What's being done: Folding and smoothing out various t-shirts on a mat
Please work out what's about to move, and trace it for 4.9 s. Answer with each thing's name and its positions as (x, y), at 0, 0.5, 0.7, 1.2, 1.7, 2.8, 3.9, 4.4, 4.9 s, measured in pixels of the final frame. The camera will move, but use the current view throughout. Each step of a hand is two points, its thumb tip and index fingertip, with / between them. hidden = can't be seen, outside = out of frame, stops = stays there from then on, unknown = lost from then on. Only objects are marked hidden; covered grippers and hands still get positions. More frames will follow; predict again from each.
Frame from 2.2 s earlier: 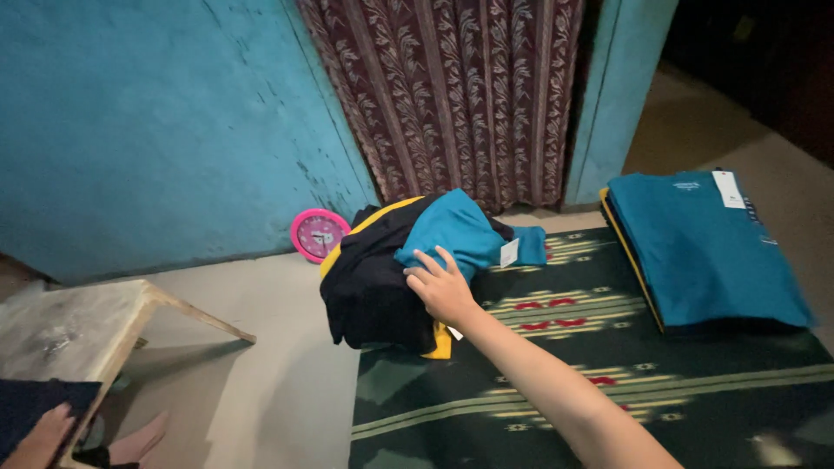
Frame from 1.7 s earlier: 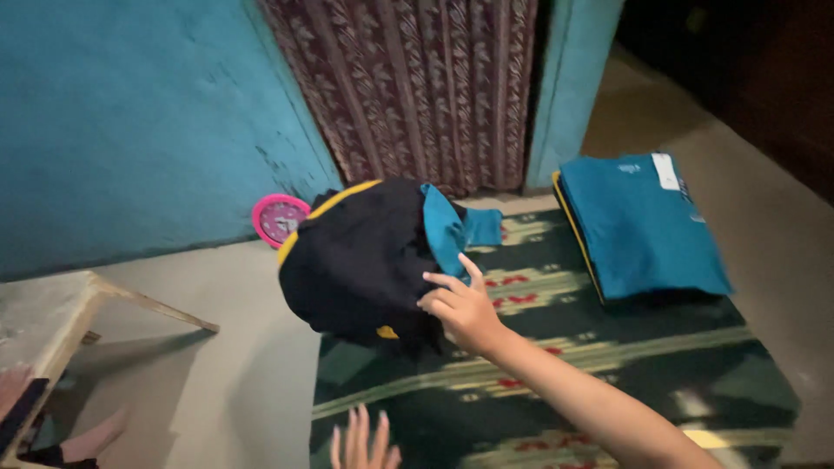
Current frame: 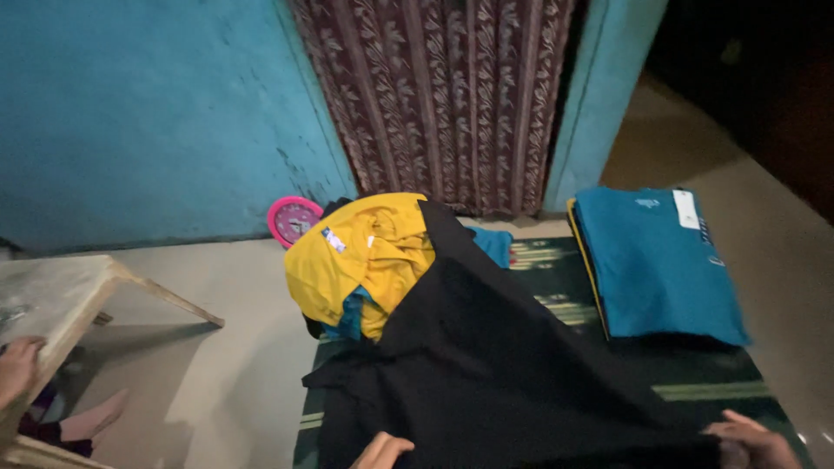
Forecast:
black t-shirt: (489, 371) (512, 391) (523, 401) (560, 433) (573, 432) (659, 443) (463, 452) (459, 285) (526, 444)

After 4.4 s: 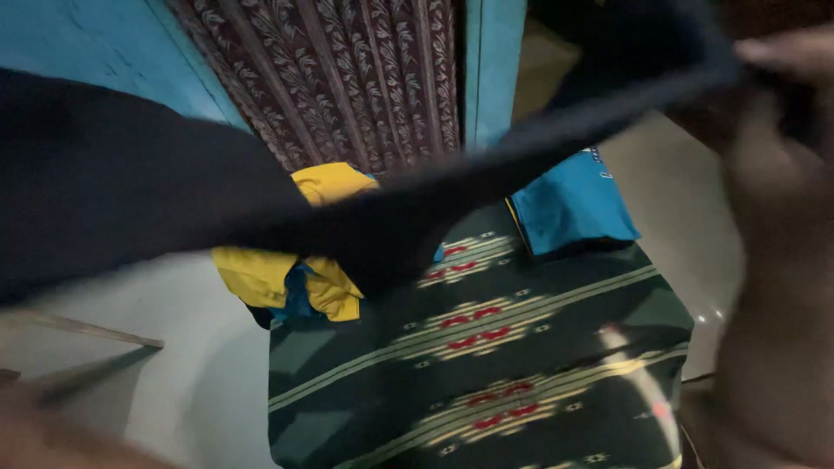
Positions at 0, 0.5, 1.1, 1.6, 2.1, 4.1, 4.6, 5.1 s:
black t-shirt: (352, 215) (470, 367) (485, 366) (484, 412) (476, 390) (496, 393) stops
right hand: (725, 80)/(755, 51) (615, 422)/(608, 415) (619, 359)/(629, 365) (704, 423)/(719, 427) (552, 308)/(563, 302) (663, 386)/(687, 407) (704, 407)/(730, 421) (695, 402)/(721, 398)

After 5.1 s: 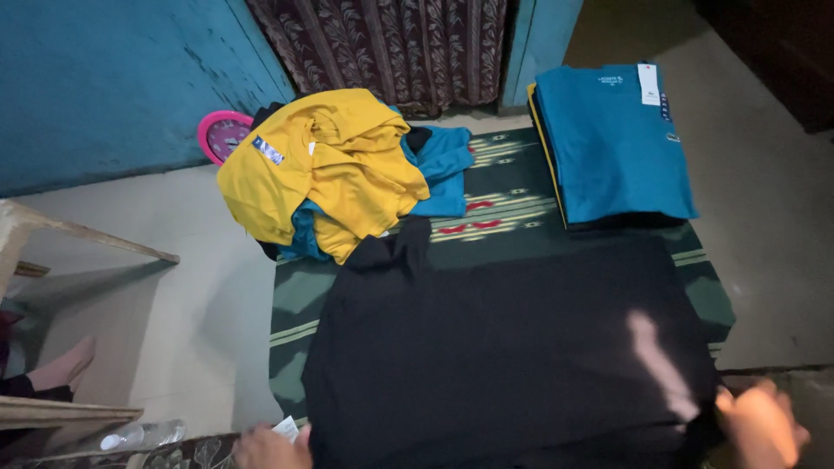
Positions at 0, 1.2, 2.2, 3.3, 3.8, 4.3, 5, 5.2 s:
left hand: (311, 415)/(271, 417) (381, 332)/(355, 311) (449, 315)/(433, 288) (479, 305)/(464, 272) (426, 324)/(415, 293) (367, 332)/(348, 303) (364, 277)/(354, 268) (371, 272)/(358, 269)
right hand: (718, 389)/(748, 389) (430, 319)/(432, 283) (449, 312)/(452, 276) (638, 267)/(649, 238) (608, 286)/(612, 257) (643, 282)/(654, 255) (650, 266)/(659, 244) (657, 262)/(660, 242)

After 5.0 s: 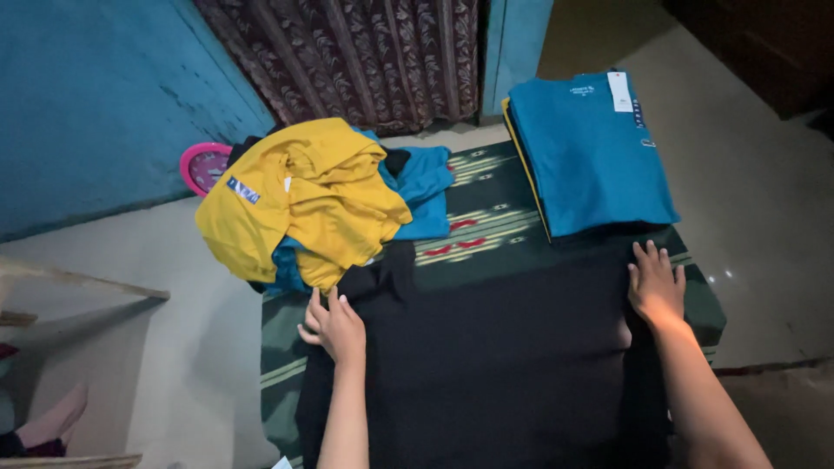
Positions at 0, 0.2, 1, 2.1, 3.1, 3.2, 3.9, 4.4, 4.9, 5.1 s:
black t-shirt: (489, 365) (488, 361) (515, 420) (492, 420) (521, 425) (524, 426) (531, 464) (487, 372) (474, 349) (474, 353)
left hand: (346, 300)/(335, 292) (353, 294)/(339, 293) (310, 446)/(307, 454) (301, 393)/(294, 401) (320, 396)/(309, 390) (317, 396)/(308, 391) outside (262, 345)/(259, 341) (290, 326)/(285, 330) (288, 326)/(281, 328)
right hand: (631, 267)/(638, 244) (637, 262)/(638, 242) (735, 365)/(727, 339) (688, 325)/(704, 338) (738, 333)/(741, 334) (738, 333)/(742, 333) unknown

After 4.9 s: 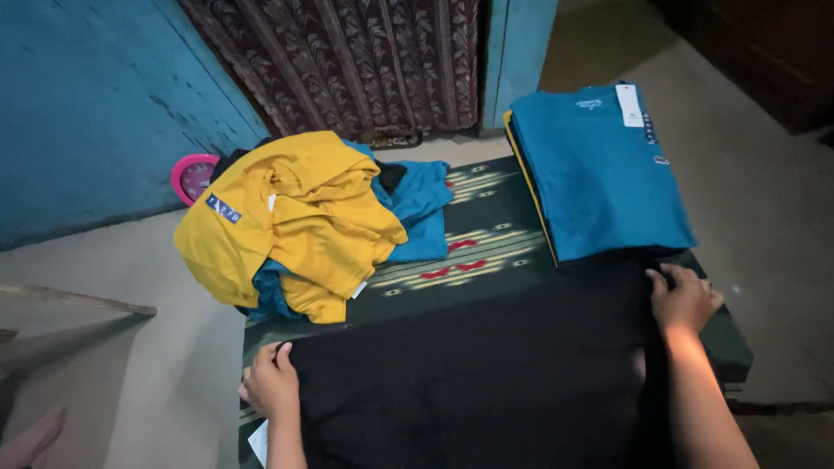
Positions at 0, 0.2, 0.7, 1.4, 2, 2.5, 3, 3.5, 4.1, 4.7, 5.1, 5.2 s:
black t-shirt: (482, 378) (481, 382) (487, 396) (500, 404) stops
left hand: (286, 348)/(281, 352) (284, 348)/(277, 350) (267, 365)/(268, 353) (445, 334)/(437, 306) (462, 350)/(440, 310) (463, 343)/(449, 314) (461, 344)/(454, 311) (328, 356)/(313, 328) (328, 348)/(313, 321) (328, 355)/(312, 328) (371, 401)/(335, 367) (400, 437)/(358, 396)
right hand: (652, 273)/(664, 269) (655, 274)/(667, 269) (663, 270)/(688, 262) (447, 331)/(443, 297) (466, 345)/(468, 295) (489, 333)/(486, 296) (498, 326)/(491, 297) (486, 326)/(482, 293) (491, 331)/(486, 292) (638, 302)/(652, 270) (543, 363)/(536, 332) (488, 429)/(476, 381)

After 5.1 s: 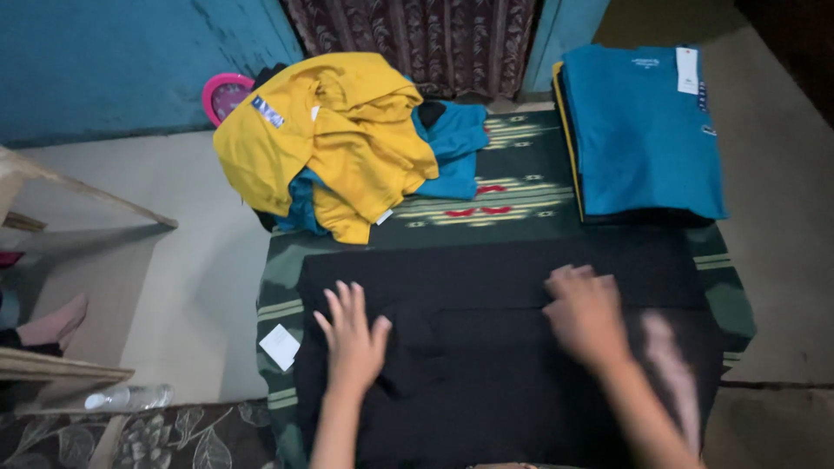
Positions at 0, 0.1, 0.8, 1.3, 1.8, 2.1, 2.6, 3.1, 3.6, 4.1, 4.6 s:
black t-shirt: (502, 352) (502, 352) (509, 352) (511, 351) (510, 300) (501, 272) (501, 271) (538, 303) stops
left hand: (386, 323)/(357, 287) (409, 359)/(375, 316) (383, 391)/(385, 349) (347, 371)/(343, 361) (349, 273)/(341, 270) (351, 273)/(343, 275) (352, 275)/(341, 273) (389, 275)/(383, 260) (441, 295)/(419, 256) (433, 290)/(415, 256) (406, 321)/(386, 292)
right hand: (553, 313)/(552, 284) (493, 362)/(489, 317) (458, 362)/(452, 354) (457, 340)/(452, 335) (439, 272)/(445, 253) (442, 275)/(441, 262) (450, 283)/(436, 269) (436, 277)/(426, 256) (558, 266)/(566, 237) (642, 259)/(661, 234) (657, 270)/(662, 251)

